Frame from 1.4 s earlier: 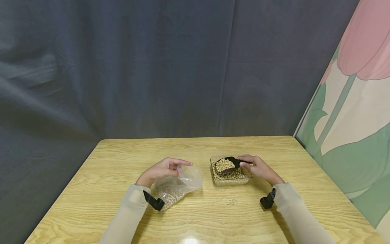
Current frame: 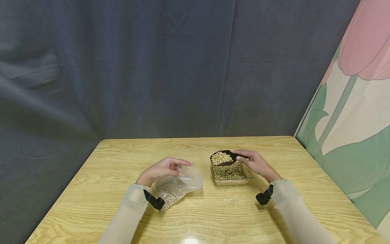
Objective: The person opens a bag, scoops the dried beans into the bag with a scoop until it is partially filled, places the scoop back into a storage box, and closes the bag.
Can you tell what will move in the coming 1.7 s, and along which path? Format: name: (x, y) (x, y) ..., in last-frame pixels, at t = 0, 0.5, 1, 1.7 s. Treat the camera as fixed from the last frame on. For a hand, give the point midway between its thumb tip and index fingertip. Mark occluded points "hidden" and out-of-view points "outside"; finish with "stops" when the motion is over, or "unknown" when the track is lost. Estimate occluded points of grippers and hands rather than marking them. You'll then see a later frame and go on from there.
black plastic scoop: (225, 158) (215, 158) (208, 161) (203, 165)
right hand: (239, 155) (229, 154) (221, 157) (216, 160)

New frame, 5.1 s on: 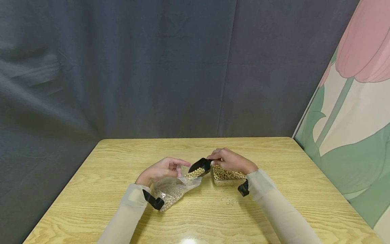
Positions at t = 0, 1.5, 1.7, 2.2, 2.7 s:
black plastic scoop: (200, 167) (200, 165) (199, 163) (198, 161) (201, 157)
right hand: (213, 161) (211, 157) (210, 156) (209, 154) (214, 151)

